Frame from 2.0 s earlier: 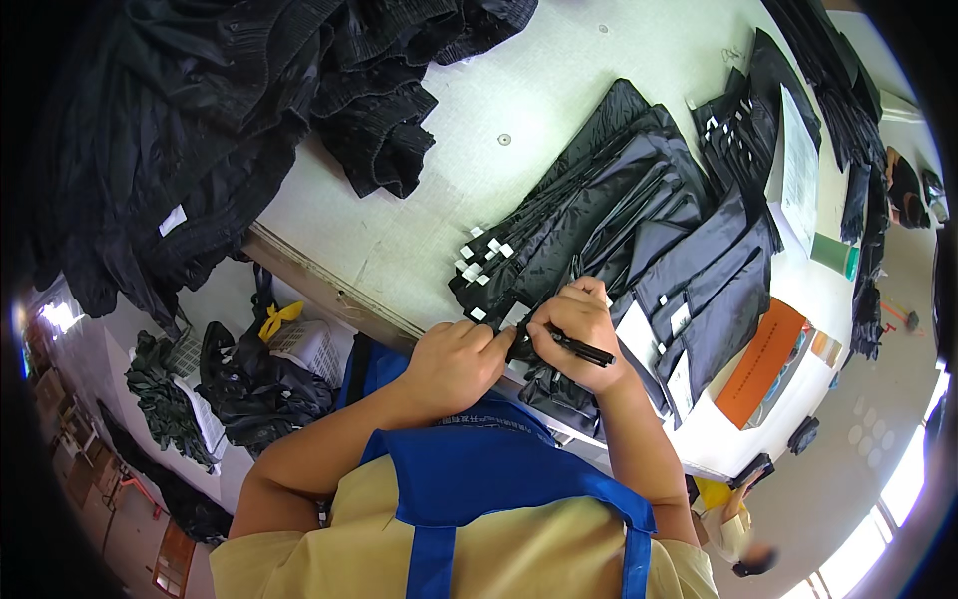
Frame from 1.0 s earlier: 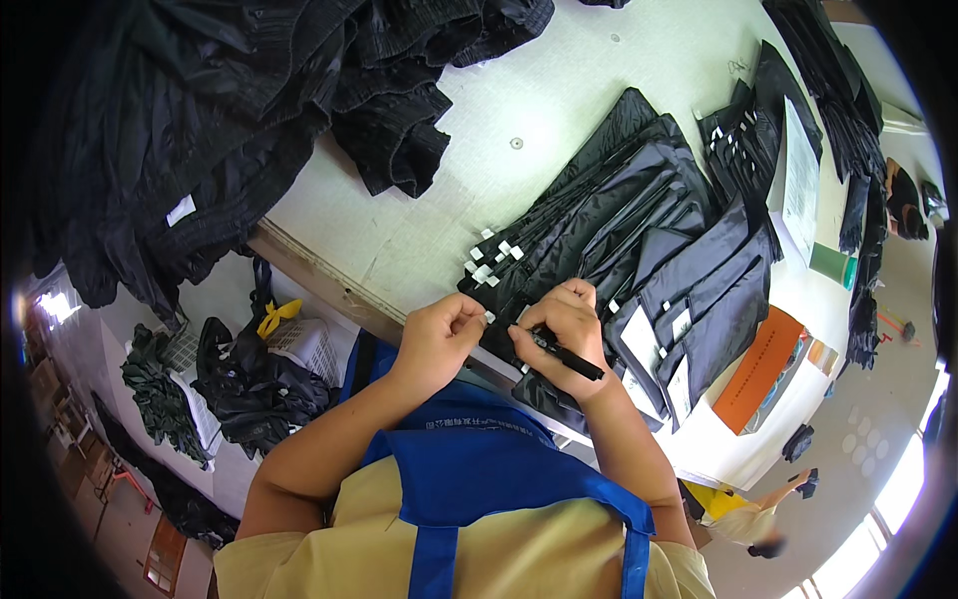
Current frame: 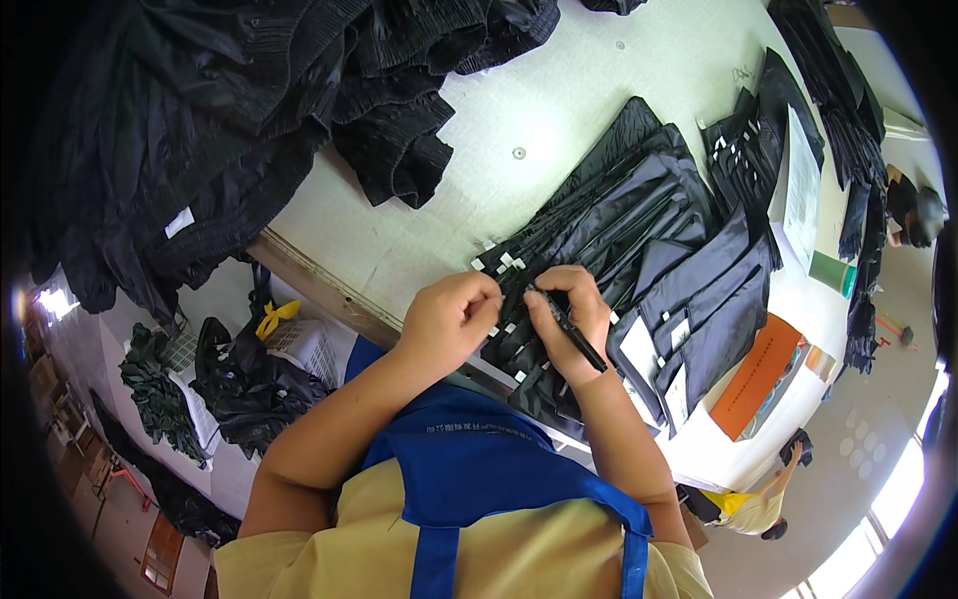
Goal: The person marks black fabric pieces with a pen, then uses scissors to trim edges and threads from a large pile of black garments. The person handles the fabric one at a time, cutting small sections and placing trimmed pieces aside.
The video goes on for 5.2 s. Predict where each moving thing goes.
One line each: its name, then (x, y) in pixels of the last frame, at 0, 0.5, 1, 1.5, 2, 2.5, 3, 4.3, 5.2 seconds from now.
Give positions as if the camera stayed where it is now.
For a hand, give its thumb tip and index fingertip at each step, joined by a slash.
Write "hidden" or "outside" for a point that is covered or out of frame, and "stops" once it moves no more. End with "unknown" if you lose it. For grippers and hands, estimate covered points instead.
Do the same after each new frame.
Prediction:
black marker pen: (572, 331) (587, 310) (582, 314) (573, 301) (560, 303) (570, 318) (571, 334) (587, 328) (576, 324)
left hand: (491, 302)/(494, 298) (509, 263)/(506, 262) (503, 261)/(506, 258) (502, 259)/(499, 258) (493, 260)/(494, 258) (488, 303)/(488, 298) (476, 297)/(483, 302) (532, 406)/(548, 340) (526, 405)/(540, 337)
right hand: (529, 298)/(543, 289) (539, 283)/(550, 282) (542, 277)/(554, 253) (531, 279)/(539, 280) (518, 285)/(526, 252) (519, 295)/(541, 275) (517, 311)/(530, 304) (535, 306)/(547, 303) (529, 303)/(539, 300)

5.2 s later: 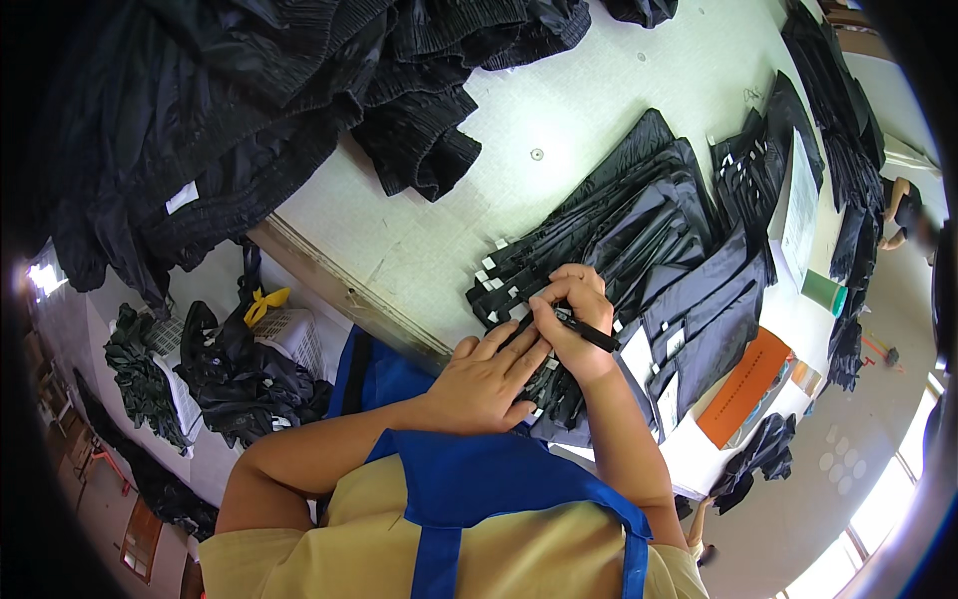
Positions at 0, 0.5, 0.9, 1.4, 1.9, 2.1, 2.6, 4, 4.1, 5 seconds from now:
black marker pen: (581, 328) (588, 351) (576, 347) (584, 345) (577, 344) (586, 340) (570, 346) (567, 329) stops
left hand: (525, 406)/(543, 338) (527, 412)/(553, 345) (522, 413)/(545, 346) (524, 414)/(545, 345) (511, 385)/(498, 323) (524, 398)/(525, 332) (489, 339)/(484, 317) (499, 294)/(499, 286) (499, 294)/(501, 289) (483, 305)/(478, 280)
right hand: (535, 304)/(545, 302) (542, 331)/(556, 319) (533, 336)/(547, 333) (535, 325)/(550, 323) (531, 323)/(539, 296) (536, 322)/(552, 307) (521, 335)/(534, 329) (525, 310)/(539, 301) (524, 310)/(536, 302) (515, 312)/(526, 301)

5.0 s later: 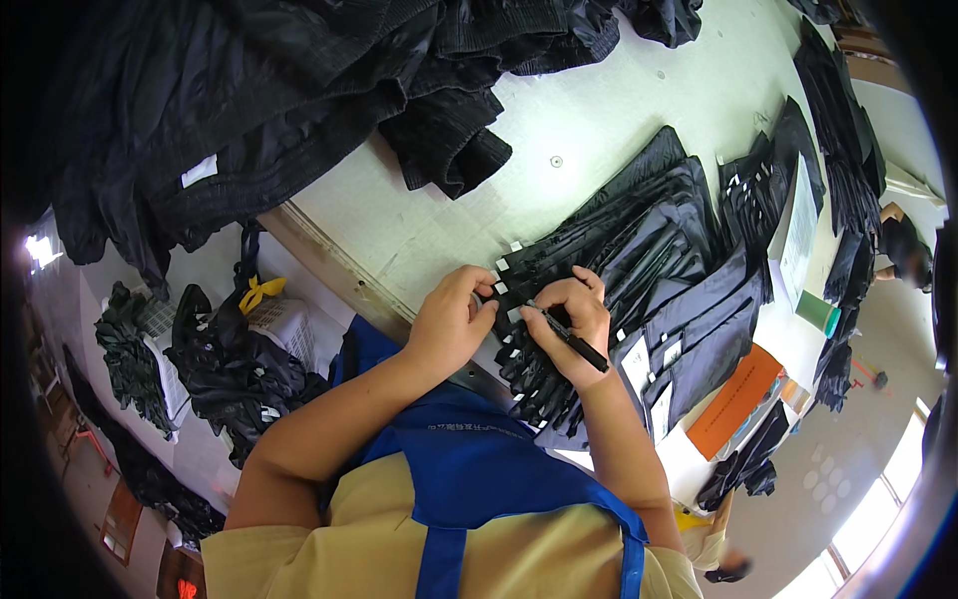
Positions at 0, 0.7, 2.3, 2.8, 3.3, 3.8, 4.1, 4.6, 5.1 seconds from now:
black marker pen: (572, 340) (569, 334) (560, 319) (562, 316) (584, 310) (575, 303) (596, 316) (581, 290) (584, 293)
left hand: (490, 306)/(488, 281) (496, 303)/(497, 289) (494, 269)/(494, 264) (501, 278)/(502, 277) (510, 244)/(511, 239) (510, 244)/(511, 244) (531, 316)/(546, 311) (513, 250)/(509, 249) (512, 251)/(510, 251)
right hand: (523, 314)/(535, 305) (523, 305)/(540, 296) (520, 290)/(529, 286) (522, 281)/(540, 261) (542, 279)/(555, 273) (534, 273)/(546, 263) (564, 275)/(575, 254) (556, 282)/(561, 275) (557, 278)/(566, 274)

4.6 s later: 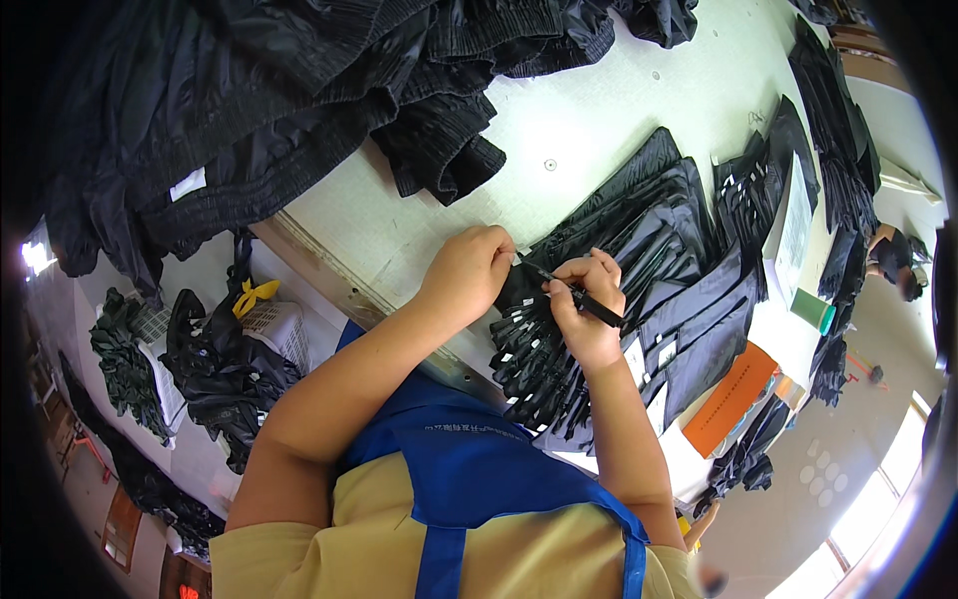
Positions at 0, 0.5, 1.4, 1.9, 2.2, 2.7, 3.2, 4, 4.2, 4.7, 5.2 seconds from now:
black marker pen: (576, 295) (580, 298) (578, 291) (591, 297) (591, 294) (587, 307) (581, 315) (579, 329) (567, 321) (589, 329) (602, 305)
left hand: (508, 254)/(503, 253) (507, 256)/(505, 256) (516, 247)/(515, 247) (537, 319)/(540, 315) (497, 258)/(508, 242) (495, 297)/(495, 269) (498, 303)/(502, 287) (494, 291)/(493, 291) (513, 311)/(513, 307) (507, 295)/(507, 269) (544, 326)/(552, 317)
right hand: (551, 287)/(556, 280) (552, 283)/(561, 278) (553, 276)/(562, 272) (560, 277)/(563, 251) (563, 274)/(572, 258) (558, 293)/(565, 295) (550, 307)/(558, 307) (539, 312)/(548, 300) (531, 308)/(540, 275) (557, 312)/(570, 282) (573, 286)/(589, 253)

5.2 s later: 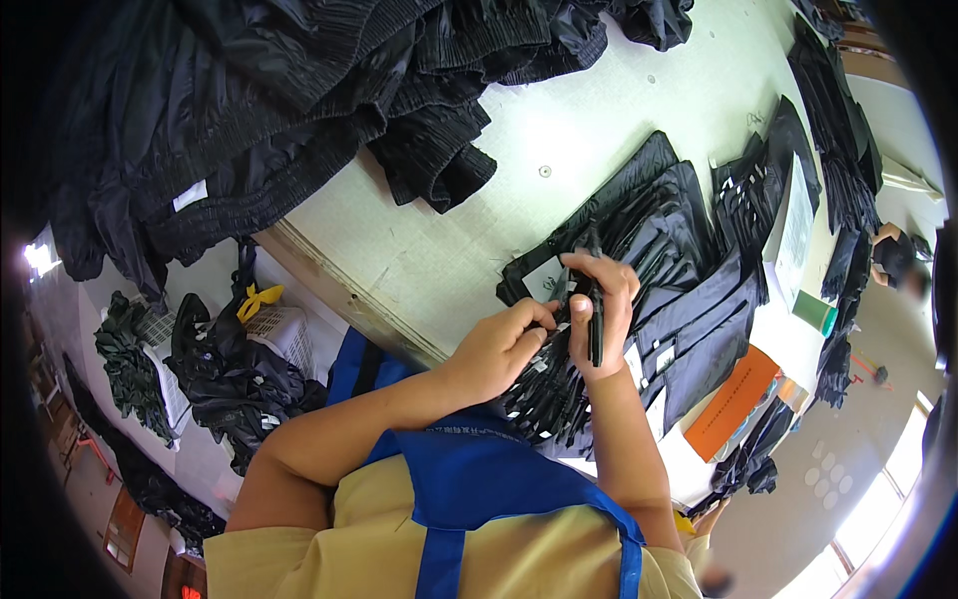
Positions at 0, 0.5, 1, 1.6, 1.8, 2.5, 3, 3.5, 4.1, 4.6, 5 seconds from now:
black marker pen: (596, 311) (578, 305) (575, 301) (589, 301) (570, 303) (580, 300) (675, 423) (647, 419) (688, 420) (672, 523) (666, 527)
stack of black fabric pieces with white labels: (642, 288) (642, 288) (642, 288) (642, 288) (642, 288) (642, 288) (642, 288) (657, 338) (688, 373) (707, 424) (707, 424)
black pen cap: hidden hidden hidden hidden hidden hidden hidden (691, 401) (672, 420) (648, 442) (641, 466)
left hand: (540, 332)/(548, 323) (509, 251)/(508, 247) (508, 251)/(508, 254) (495, 276)/(501, 263) (493, 277)/(496, 272) (490, 274)/(497, 263) (533, 343)/(564, 310) (623, 389)/(655, 368) (633, 430)/(655, 402) (681, 464)/(670, 462) (671, 486)/(663, 482)
right hand: (567, 294)/(583, 260) (551, 287)/(552, 279) (546, 276)/(553, 263) (555, 288)/(560, 275) (541, 298)/(549, 290) (549, 291)/(567, 280) (687, 403)/(699, 396) (640, 410)/(654, 412) (686, 409)/(695, 414) (676, 527)/(671, 505) (673, 525)/(666, 510)

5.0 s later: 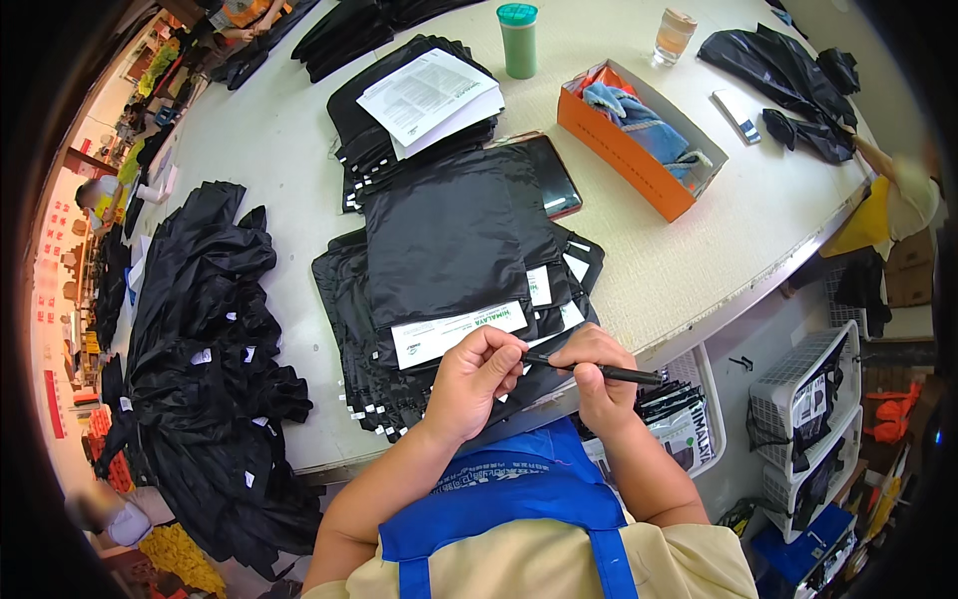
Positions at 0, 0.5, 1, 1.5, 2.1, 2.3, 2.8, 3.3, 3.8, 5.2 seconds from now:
black marker pen: (599, 370) (660, 238) hidden hidden hidden hidden hidden hidden hidden hidden
stack of black fabric pieces with white labels: (452, 288) (452, 288) (460, 292) (418, 309) (410, 316) (396, 313) (310, 118) (408, 111) (397, 99) (397, 99)
orange shoebox with cloths: (641, 139) (641, 139) (641, 139) (641, 139) (641, 139) (641, 139) (641, 139) (641, 139) (641, 139) (588, 63)
left hand: (514, 348)/(518, 352) (484, 333)/(492, 315) (355, 353)/(346, 361) (355, 342)/(353, 344) (389, 397)/(398, 380) (388, 413)/(390, 388) (264, 172)/(278, 154) (373, 144)/(378, 143) (331, 215)/(315, 207) (381, 441)/(367, 422)
right hand: (575, 366)/(556, 363) (636, 221)/(613, 245) (567, 209)/(584, 195) (480, 318)/(488, 263) (476, 316)/(496, 308) (476, 333)/(480, 294) (394, 30)/(408, 17) (459, 78)/(490, 71) (534, 148)/(535, 135) (606, 101)/(606, 94)

